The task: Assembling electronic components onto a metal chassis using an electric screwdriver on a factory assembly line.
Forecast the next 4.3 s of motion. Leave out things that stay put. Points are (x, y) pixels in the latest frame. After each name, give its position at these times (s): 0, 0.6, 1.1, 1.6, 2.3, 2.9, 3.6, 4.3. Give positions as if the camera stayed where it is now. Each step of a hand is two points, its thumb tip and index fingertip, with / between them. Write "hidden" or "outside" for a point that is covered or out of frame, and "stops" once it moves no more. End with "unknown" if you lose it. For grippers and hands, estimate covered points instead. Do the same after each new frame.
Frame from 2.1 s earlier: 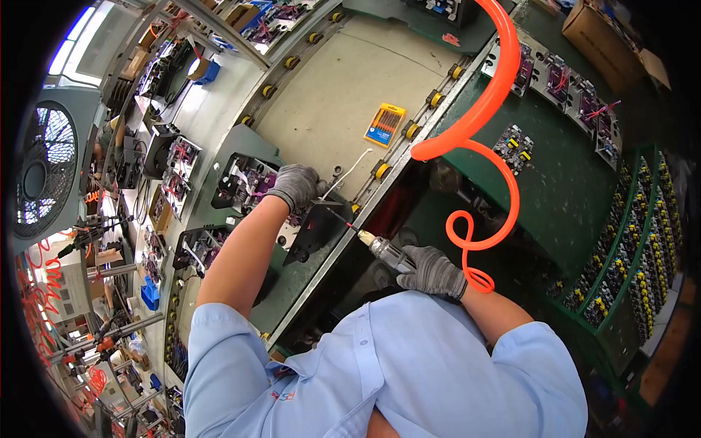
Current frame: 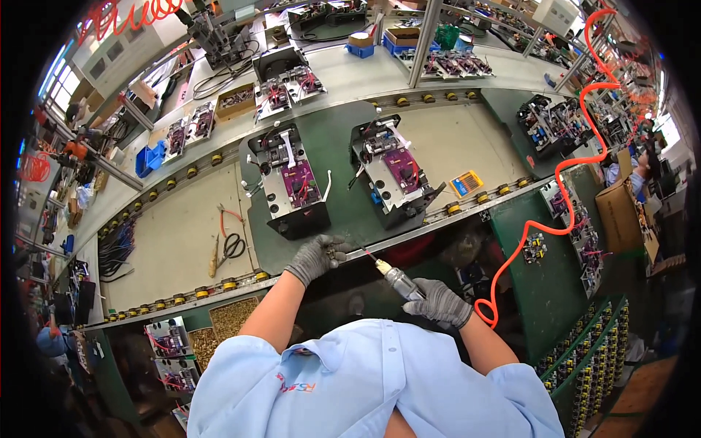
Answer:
silver power screwdriver with orange coiled hose: (403, 285) (424, 289) (418, 286) (419, 285) (412, 280) (421, 273) (385, 285) (391, 291)
left hand: (333, 234)/(342, 239) (367, 219)/(370, 230) (373, 221)/(374, 232) (378, 214)/(377, 231) (372, 193)/(361, 211) (366, 200)/(366, 216) (329, 234)/(335, 238) (334, 231)/(336, 237)
right hand: (406, 310)/(408, 292) (426, 312)/(429, 298) (419, 310)/(424, 295) (425, 306)/(414, 303) (409, 297)/(408, 294) (420, 286)/(413, 288) (387, 305)/(384, 296) (401, 309)/(387, 304)

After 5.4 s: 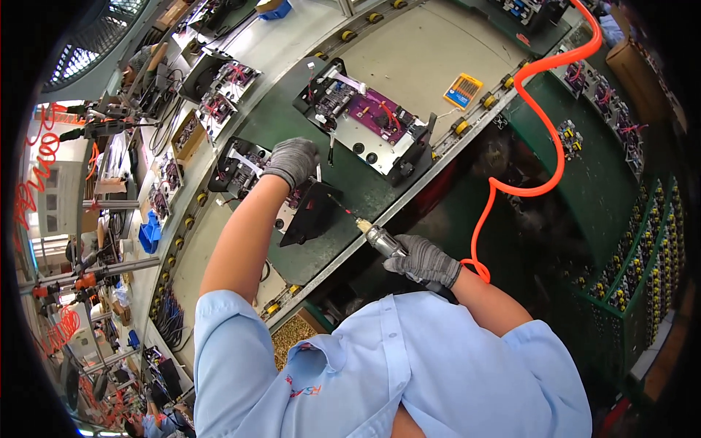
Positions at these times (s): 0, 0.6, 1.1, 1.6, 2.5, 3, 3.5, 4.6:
silver power screwdriver with orange coiled hose: (388, 244) (387, 243) (388, 239) (387, 229) (411, 235) (407, 260) (387, 274) (377, 283)
left hand: (319, 158)/(311, 157) (316, 165)/(304, 168) (315, 166)/(303, 168) (313, 164)/(301, 166) (352, 212)/(348, 224) (304, 262)/(308, 255) (292, 244)/(302, 244) (296, 234)/(308, 246)
right hand: (386, 267)/(392, 254) (385, 267)/(391, 253) (387, 261)/(394, 248) (387, 249)/(397, 247) (417, 250)/(418, 242) (418, 278)/(419, 264) (392, 298)/(393, 274) (378, 305)/(382, 288)

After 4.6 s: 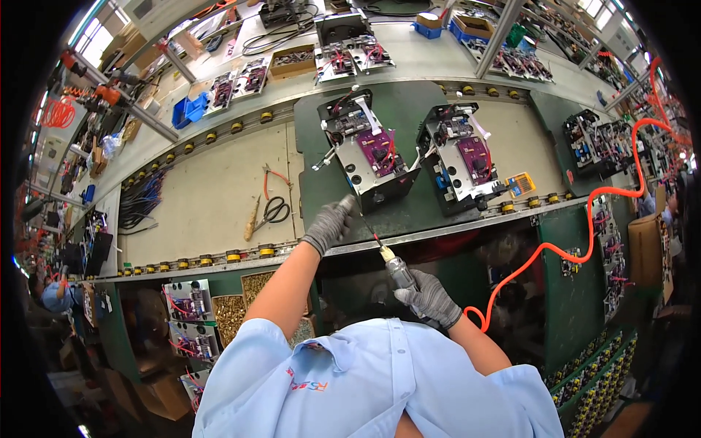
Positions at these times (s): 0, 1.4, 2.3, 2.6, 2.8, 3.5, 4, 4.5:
silver power screwdriver with orange coiled hose: (402, 277) (390, 270) (382, 281) (369, 288) (366, 272) (404, 257) (448, 230) (480, 209)
left hand: (355, 199)/(352, 216) (354, 180)/(348, 192) (367, 288)/(372, 264) (358, 299)/(357, 277) (347, 296)/(342, 273) (272, 271)/(285, 283) (309, 339)/(292, 329) (278, 348)/(276, 343)
right hand: (396, 295)/(400, 285) (383, 285)/(387, 278) (378, 296)/(381, 287) (370, 307)/(379, 280) (389, 343)/(389, 313) (380, 276)/(378, 265) (426, 247)/(423, 232) (465, 220)/(460, 210)

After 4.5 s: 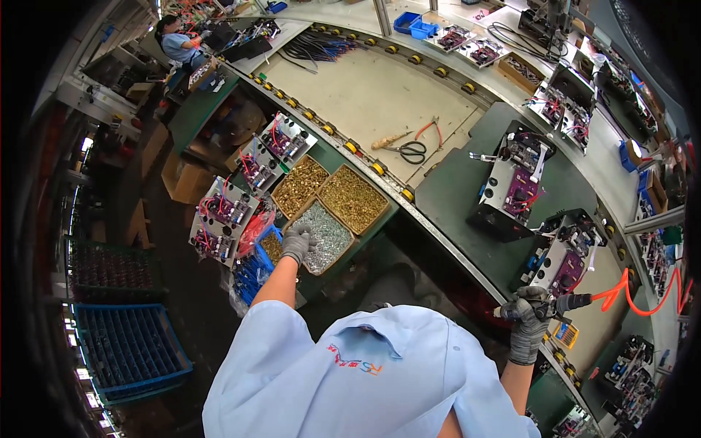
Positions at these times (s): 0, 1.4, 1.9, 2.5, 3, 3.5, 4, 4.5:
silver power screwdriver with orange coiled hose: (537, 308) (575, 224) (575, 210) (567, 175) (564, 162) (565, 163) (569, 176) (564, 164)
handful of small silver screws: (300, 231) (449, 207) (461, 212) (469, 189) (475, 181) (476, 179) (479, 184) (453, 207)
left hand: (309, 233)/(312, 228) (454, 186)/(457, 203) (469, 192)/(478, 203) (479, 175)/(484, 186) (487, 166)/(483, 184) (490, 166)/(481, 183) (495, 170)/(489, 188) (457, 205)/(465, 206)
right hand: (522, 303)/(526, 293) (594, 227)/(601, 203) (589, 209)/(598, 192) (580, 175)/(590, 165) (572, 168)/(585, 154) (573, 166)/(587, 157) (583, 171)/(595, 169) (556, 149)/(563, 147)

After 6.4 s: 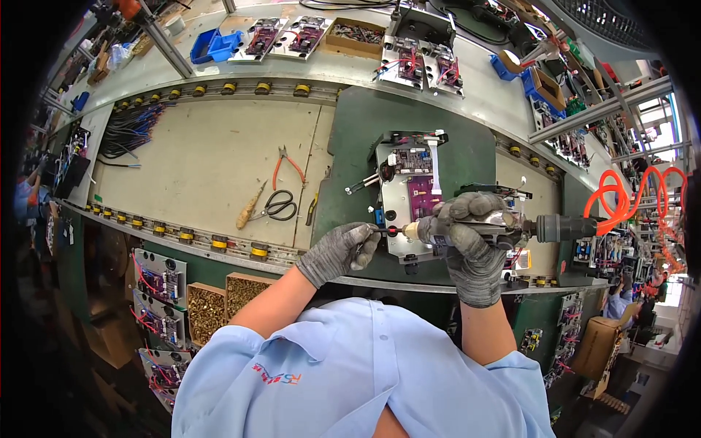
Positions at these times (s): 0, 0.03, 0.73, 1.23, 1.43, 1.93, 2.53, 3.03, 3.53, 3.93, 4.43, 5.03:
silver power screwdriver with orange coiled hose: (473, 230) (475, 231) (490, 241) (490, 231) (481, 226) (465, 233) (501, 229) (584, 282) (586, 299) (586, 298) (574, 265) (546, 234)
handful of small silver screws: (359, 247) (360, 248) (371, 246) (357, 250) (356, 253) (358, 255) (364, 240) (466, 280) (488, 291) (485, 284) (465, 274) (450, 287)
left hand: (367, 223)/(376, 239) (367, 223)/(377, 240) (384, 218)/(384, 241) (365, 232)/(371, 235) (362, 241)/(369, 239) (369, 243)/(375, 241) (376, 226)/(384, 232) (484, 272)/(476, 272) (498, 268)/(495, 279) (497, 266)/(488, 276) (474, 248)/(474, 263) (458, 276)/(458, 269)
right hand: (459, 234)/(477, 205) (460, 235)/(479, 206) (479, 247)/(500, 219) (469, 223)/(482, 208) (457, 221)/(470, 205) (431, 233)/(447, 219) (463, 230)/(478, 209) (587, 285)/(596, 271) (584, 304)/(595, 285) (581, 302)/(591, 283) (565, 259)/(571, 249) (525, 235)/(534, 223)

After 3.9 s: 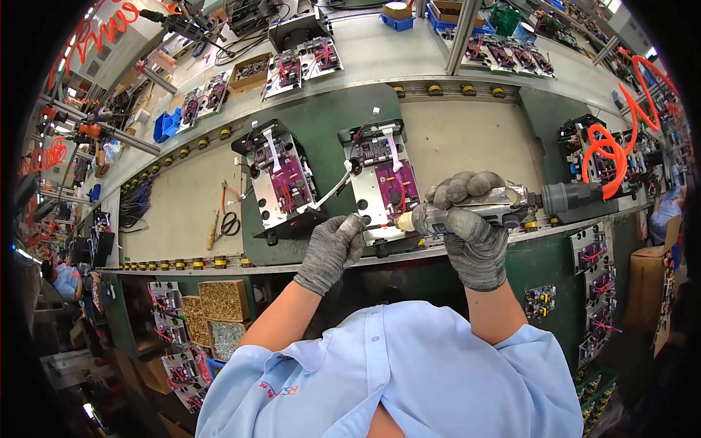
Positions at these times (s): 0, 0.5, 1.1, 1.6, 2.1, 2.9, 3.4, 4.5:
silver power screwdriver with orange coiled hose: (469, 214) (429, 170) (393, 152) (390, 157) (404, 211) (426, 216) (434, 194) (403, 196)
handful of small silver screws: (353, 239) (350, 236) (339, 253) (338, 250) (343, 245) (346, 243) hidden hidden
left hand: (356, 214)/(362, 229) (347, 206)/(361, 221) (339, 239)/(348, 233) (337, 229)/(353, 235) (326, 220)/(354, 222) (335, 225)/(346, 241) (343, 218)/(352, 245) (344, 253)/(351, 264)
right hand: (454, 224)/(472, 184) (402, 168)/(410, 149) (366, 166)/(368, 147) (365, 173)/(366, 153) (391, 222)/(402, 184) (409, 226)/(426, 189) (432, 204)/(447, 160) (374, 208)/(378, 188)

